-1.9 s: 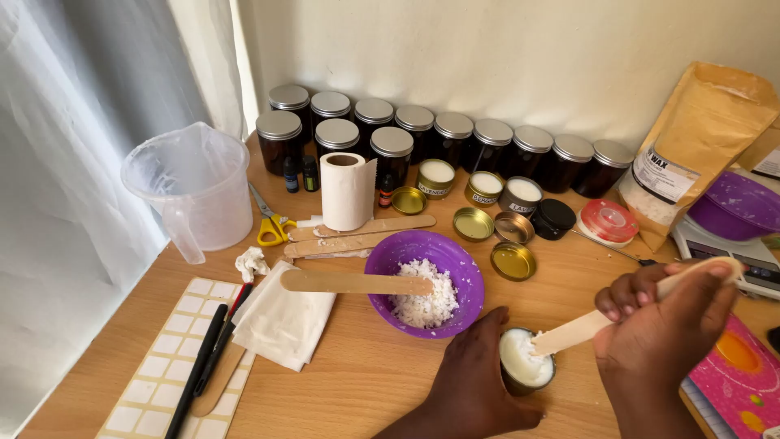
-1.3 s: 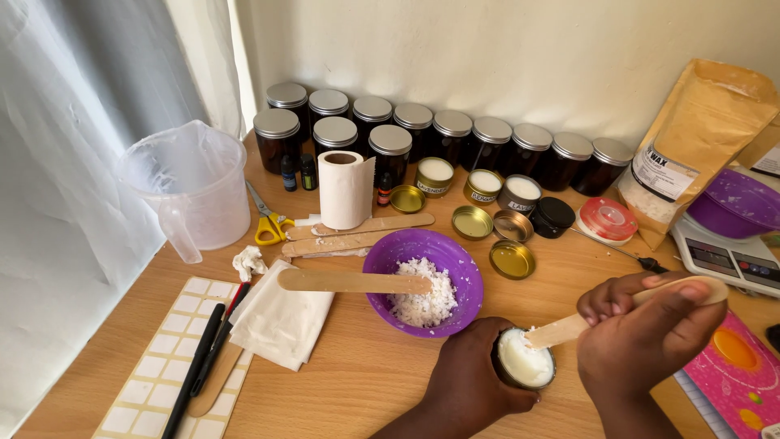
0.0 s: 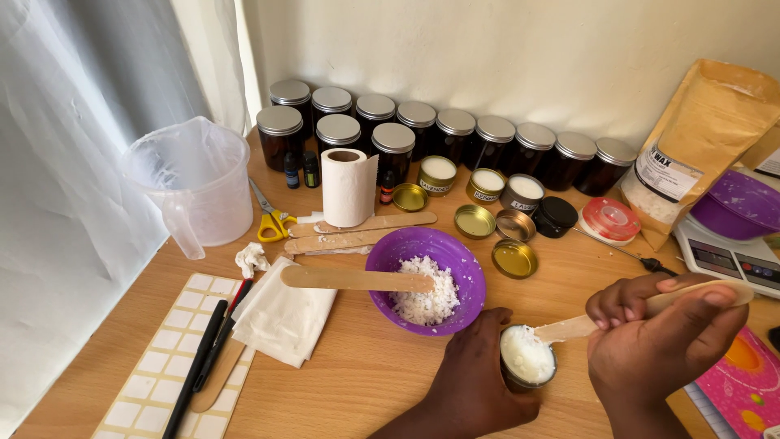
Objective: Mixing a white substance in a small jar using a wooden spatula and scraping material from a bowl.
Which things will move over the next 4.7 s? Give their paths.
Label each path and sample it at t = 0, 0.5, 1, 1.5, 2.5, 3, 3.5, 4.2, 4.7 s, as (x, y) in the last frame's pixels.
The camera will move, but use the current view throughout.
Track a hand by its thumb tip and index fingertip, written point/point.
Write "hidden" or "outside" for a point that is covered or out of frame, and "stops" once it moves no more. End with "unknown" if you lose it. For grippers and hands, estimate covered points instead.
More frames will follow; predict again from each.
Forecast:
wooden spatula: (642, 311) (617, 308) (620, 304) (635, 321) (586, 303) (641, 314) (661, 315) (640, 322) (631, 313)
left hand: (536, 399)/(509, 315) (536, 398)/(522, 347) (532, 400)/(504, 308) (539, 395)/(517, 333) (536, 398)/(515, 339) (535, 393)/(515, 330) (540, 396)/(516, 334) stops
right hand: (730, 291)/(682, 293) (685, 289)/(647, 292) (702, 263)/(655, 271) (710, 306)/(675, 308) (647, 250)/(611, 266) (726, 293)/(675, 291) (763, 291)/(701, 291) (716, 311)/(685, 315) (702, 297)/(668, 300)

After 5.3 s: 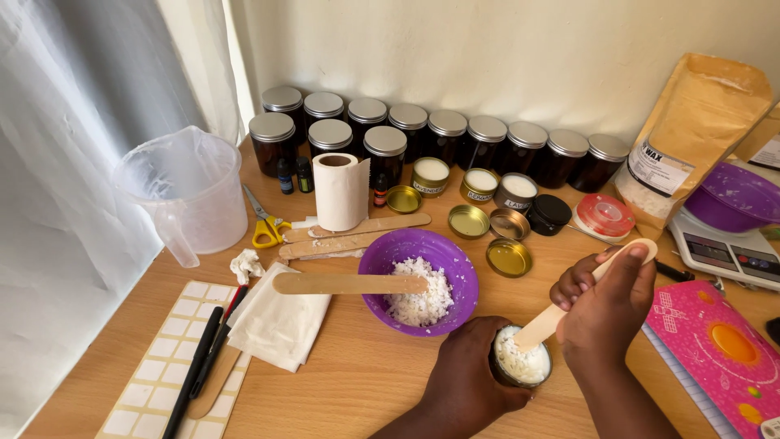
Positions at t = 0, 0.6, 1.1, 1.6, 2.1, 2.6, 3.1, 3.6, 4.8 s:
wooden spatula: (585, 295) (623, 321) (597, 324) (592, 303) (574, 293) (612, 310) (585, 323) (582, 305) (588, 302)
left hand: (533, 394)/(514, 332) (536, 391)/(513, 335) (531, 395)/(516, 340) (530, 395)/(515, 340) (532, 395)/(515, 344) (522, 394)/(505, 330) (530, 402)/(516, 339) (519, 399)/(517, 327) (518, 404)/(505, 317)
right hand: (649, 247)/(607, 261) (694, 314)/(655, 308) (642, 320)/(613, 312) (653, 273)/(616, 280) (627, 238)/(590, 257) (685, 284)/(640, 288) (619, 317)/(592, 315) (640, 252)/(604, 266) (651, 251)/(607, 268)

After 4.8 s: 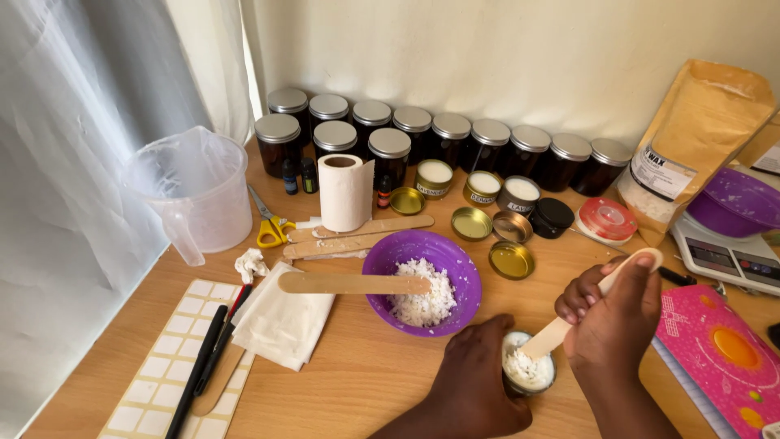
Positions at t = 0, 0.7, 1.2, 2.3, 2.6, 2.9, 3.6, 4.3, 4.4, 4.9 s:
small tin of white wax: (526, 363) (523, 362) (523, 359) (522, 361) (524, 362) (524, 360) (456, 248) (421, 237) (413, 231) (414, 231)
wooden spatula: (591, 305) (600, 342) (571, 294) (572, 311) (574, 298) (584, 305) (571, 259) (476, 341) (486, 337) (468, 348)
left hand: (521, 405)/(509, 319) (533, 401)/(523, 343) (527, 399)/(513, 316) (533, 401)/(524, 335) (530, 403)/(526, 329) (535, 399)/(514, 326) (442, 273)/(467, 220) (416, 261)/(444, 233) (401, 256)/(430, 222) (394, 260)/(434, 224)
right hand: (654, 255)/(610, 272) (638, 342)/(612, 331) (608, 240)/(579, 257) (604, 295)/(576, 304) (619, 249)/(584, 266) (632, 261)/(598, 277) (588, 267)/(554, 254) (462, 343)/(462, 330) (472, 343)/(467, 330) (455, 342)/(437, 337)

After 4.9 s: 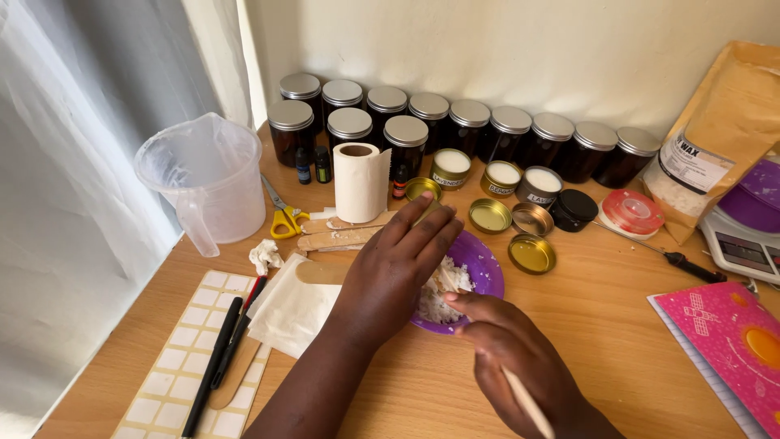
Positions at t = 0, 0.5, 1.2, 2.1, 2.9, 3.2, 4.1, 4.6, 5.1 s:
small tin of white wax: (435, 226) (435, 225) (432, 225) (438, 235) (431, 228) (432, 235) (428, 227) (543, 409) (527, 374)
wooden spatula: (494, 351) (491, 355) (488, 355) (482, 351) (518, 349) (514, 356) (548, 286) (568, 264) (535, 282)
wooden spatula: (335, 273) (335, 273) (335, 273) (335, 273) (335, 273) (335, 273) (335, 273) (335, 273) (377, 279)
left hand: (413, 256)/(457, 219) (427, 256)/(461, 220) (422, 253)/(455, 221) (416, 271)/(453, 216) (419, 261)/(457, 223) (424, 266)/(462, 228) (441, 250)/(410, 200) outside/(559, 365) (418, 279)/(408, 245)
right hand: (480, 344)/(461, 339) (478, 349)/(469, 346) (473, 354)/(462, 345) (472, 352)/(461, 349) (508, 344)/(494, 358) (500, 349)/(479, 364) (544, 276)/(524, 276) (584, 251)/(567, 255) (531, 285)/(521, 287)

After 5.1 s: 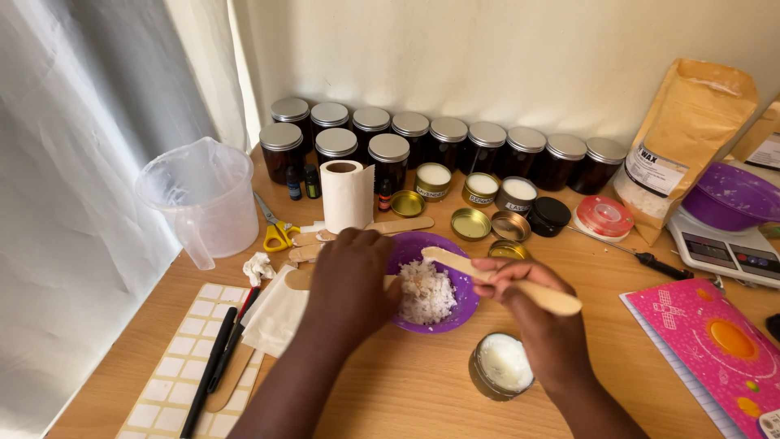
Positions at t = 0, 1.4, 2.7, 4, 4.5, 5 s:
wooden spatula: (502, 280) (500, 293) (517, 277) (475, 302) (496, 286) (523, 271)
wooden spatula: (357, 282) (381, 284) (371, 278) (354, 257) (358, 255) (364, 264)
left hand: (400, 283)/(390, 252) (403, 294)/(384, 292) (399, 293)/(377, 288) (346, 269)/(361, 272) (360, 253)/(364, 254) (378, 265)/(373, 265)
right hand: (499, 283)/(490, 286) (506, 273)/(476, 289) (523, 269)/(515, 267) (466, 300)/(456, 291) (486, 285)/(484, 281) (536, 258)/(535, 269)

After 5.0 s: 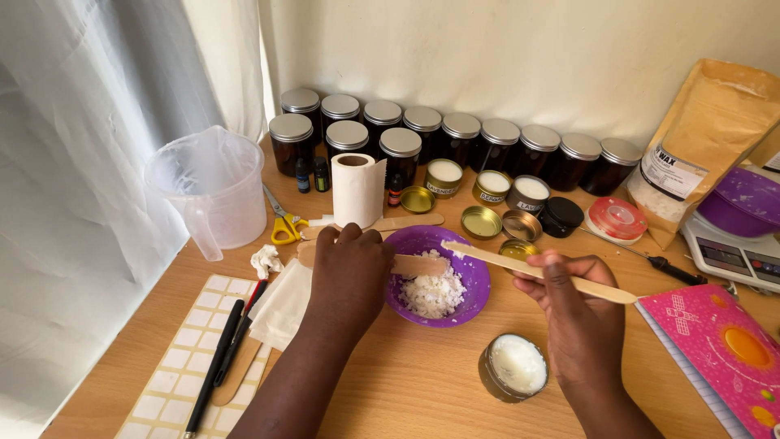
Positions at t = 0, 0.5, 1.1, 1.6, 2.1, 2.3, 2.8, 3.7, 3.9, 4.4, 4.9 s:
small tin of white wax: (512, 367) (512, 367) (512, 367) (512, 367) (512, 367) (523, 368) (528, 359) stops
wooden spatula: (540, 272) (525, 306) (508, 291) (560, 286) (609, 310) (600, 309) (623, 302) (573, 302) (595, 312) (618, 342) (597, 328)
left hand: (387, 262)/(382, 261) (380, 266)/(387, 268) (373, 260)/(385, 257) (386, 264)/(402, 232) (499, 437)/(463, 396) (536, 408)/(506, 359) (543, 401)/(508, 316) (537, 405)/(524, 336) (521, 404)/(502, 301) (528, 405)/(526, 347) (526, 404)/(520, 364)
right hand: (554, 259)/(551, 270) (521, 310)/(526, 318) (509, 296)/(495, 292) (568, 275)/(608, 260) (628, 261)/(636, 275) (636, 257)/(617, 258) (675, 260)/(655, 269) (604, 241)/(592, 258) (643, 256)/(622, 273) (654, 334)/(642, 336) (624, 308)/(617, 313)

